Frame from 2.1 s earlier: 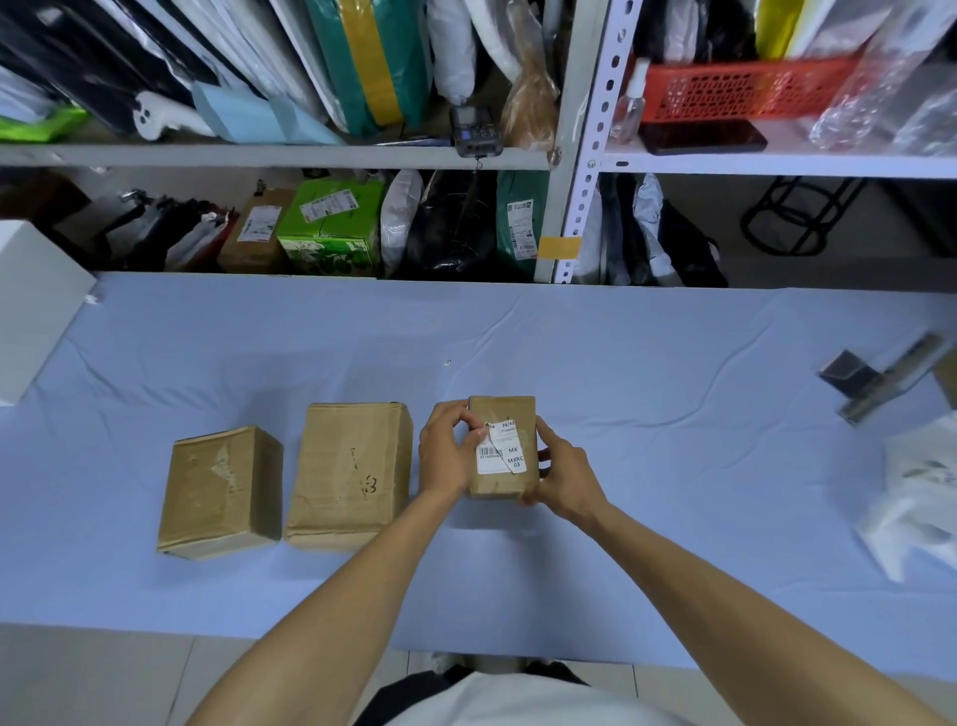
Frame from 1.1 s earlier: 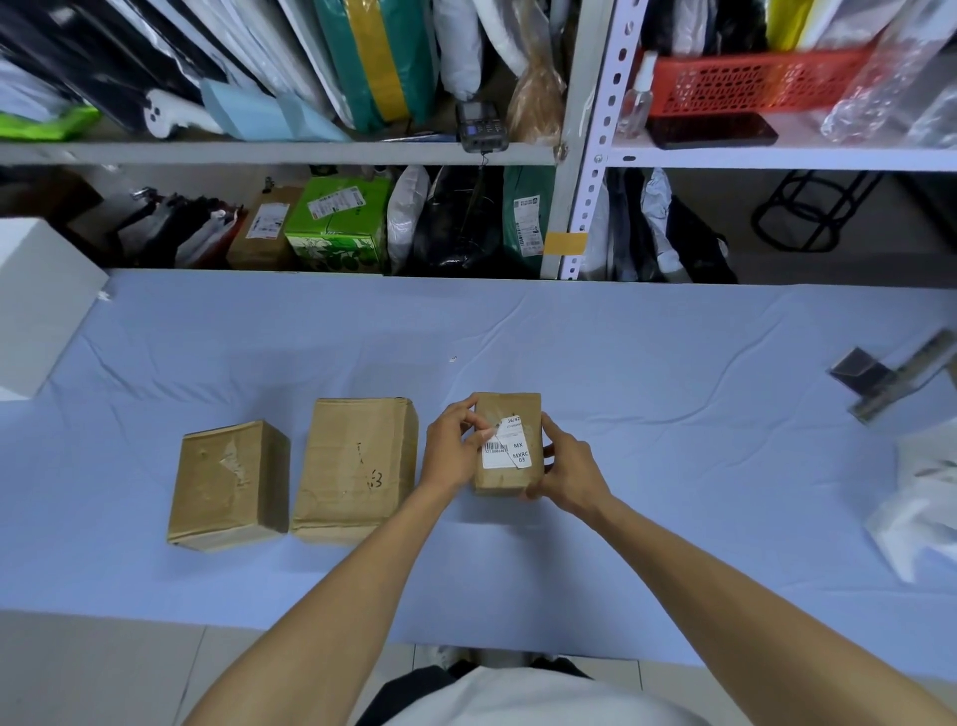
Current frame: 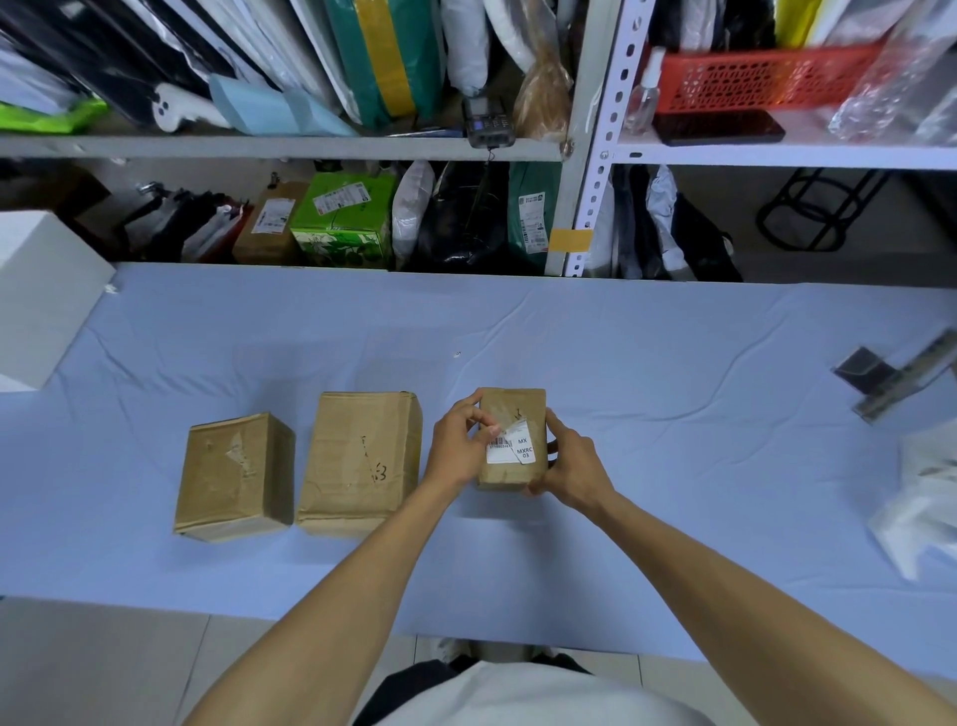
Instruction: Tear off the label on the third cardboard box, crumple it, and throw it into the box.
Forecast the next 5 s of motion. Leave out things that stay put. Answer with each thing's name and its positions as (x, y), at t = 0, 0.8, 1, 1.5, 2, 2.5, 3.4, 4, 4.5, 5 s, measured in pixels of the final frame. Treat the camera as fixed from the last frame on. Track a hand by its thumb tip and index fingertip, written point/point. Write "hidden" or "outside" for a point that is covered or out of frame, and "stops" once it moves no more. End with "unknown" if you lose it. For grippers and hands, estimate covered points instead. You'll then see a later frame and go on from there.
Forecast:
right hand: (527, 494)/(527, 417) (524, 490)/(548, 393) (525, 489)/(548, 392) (526, 489)/(547, 393) stops

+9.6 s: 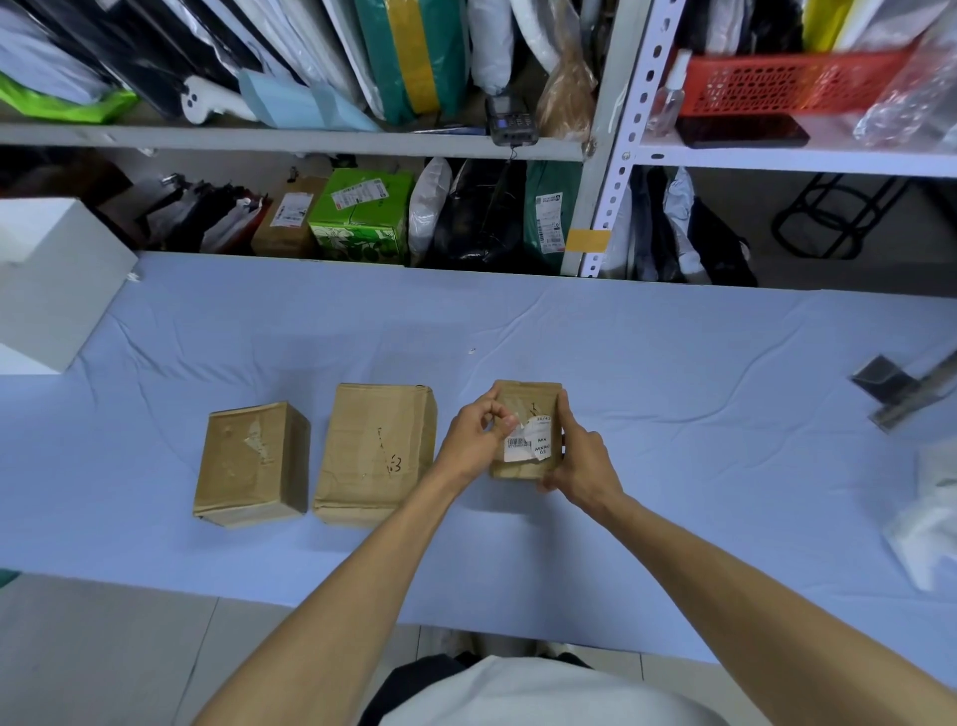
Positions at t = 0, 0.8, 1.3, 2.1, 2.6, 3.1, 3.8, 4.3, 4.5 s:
white shipping label: (526, 439) (510, 429) (504, 416) (483, 372) (493, 380) stops
left hand: (519, 421)/(515, 427) (489, 403)/(492, 414) (476, 399)/(482, 408) (509, 434)/(484, 378) (508, 451)/(489, 382) (520, 461)/(501, 393) (511, 466)/(507, 394) (507, 461)/(498, 389) (510, 455)/(499, 387)
right hand: (542, 481)/(560, 387) (540, 475)/(565, 386) (514, 477)/(570, 383) (550, 429)/(563, 398) (527, 431)/(559, 400) (513, 449)/(566, 396) (514, 432)/(565, 403) (527, 414)/(564, 387) (521, 425)/(566, 383)

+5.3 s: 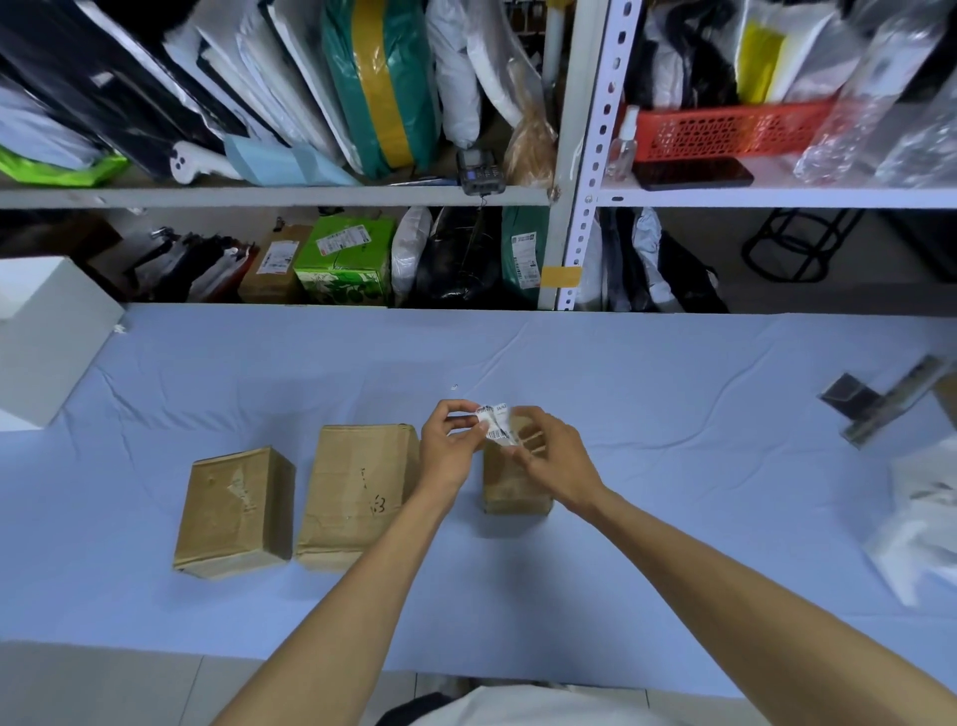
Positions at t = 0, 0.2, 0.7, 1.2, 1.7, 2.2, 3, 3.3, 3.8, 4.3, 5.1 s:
white shipping label: (496, 424) (499, 429) (500, 435) (499, 424) (492, 427) (511, 419) (505, 424) (493, 426) (492, 429) (516, 416) (491, 412)
left hand: (483, 426)/(476, 411) (487, 429)/(477, 416) (497, 439)/(478, 427) (499, 431)/(490, 412) (494, 418)/(492, 418) (506, 415)/(499, 402) (505, 431)/(505, 417) (495, 431)/(491, 426) (487, 426)/(487, 428) (516, 410)/(511, 409) (490, 421)/(485, 412)
right hand: (504, 446)/(506, 414) (511, 447)/(494, 436) (528, 439)/(508, 431) (528, 430)/(514, 428) (509, 429)/(491, 420) (518, 418)/(522, 415) (506, 421)/(505, 419) (497, 432)/(492, 423) (500, 422)/(494, 426) (526, 410)/(523, 414) (496, 417)/(490, 417)

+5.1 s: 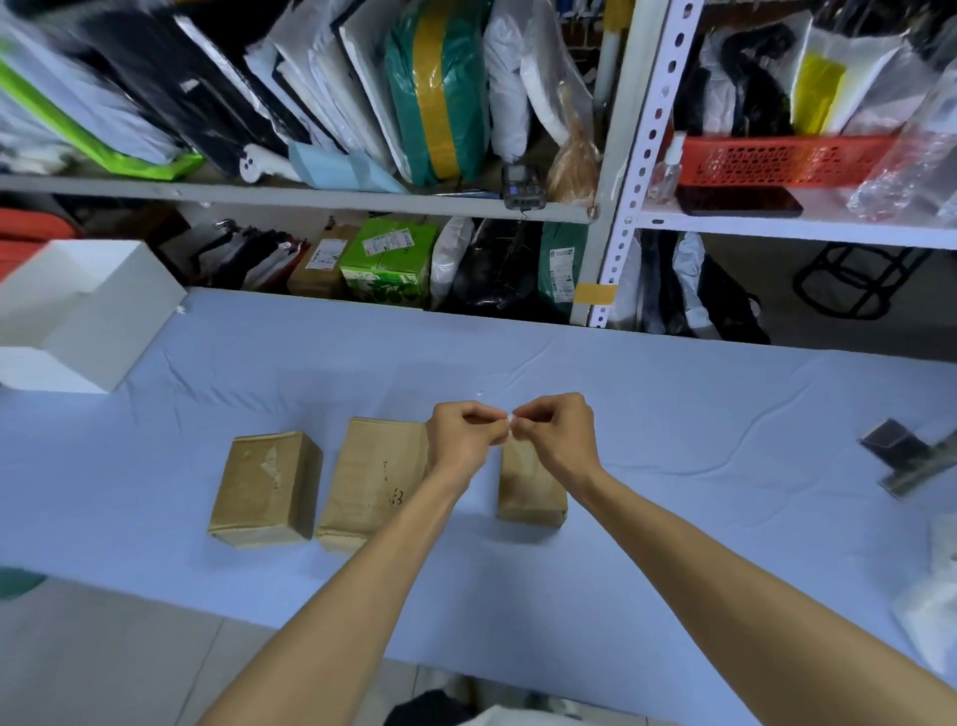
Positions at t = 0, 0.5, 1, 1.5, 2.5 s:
white shipping label: (511, 421) (339, 433) (90, 497) outside outside
left hand: (509, 429)/(506, 420) (342, 432)/(334, 437) (86, 504)/(84, 501) outside outside
right hand: (515, 426)/(509, 425) (347, 440)/(333, 431) (98, 496)/(97, 481) outside outside

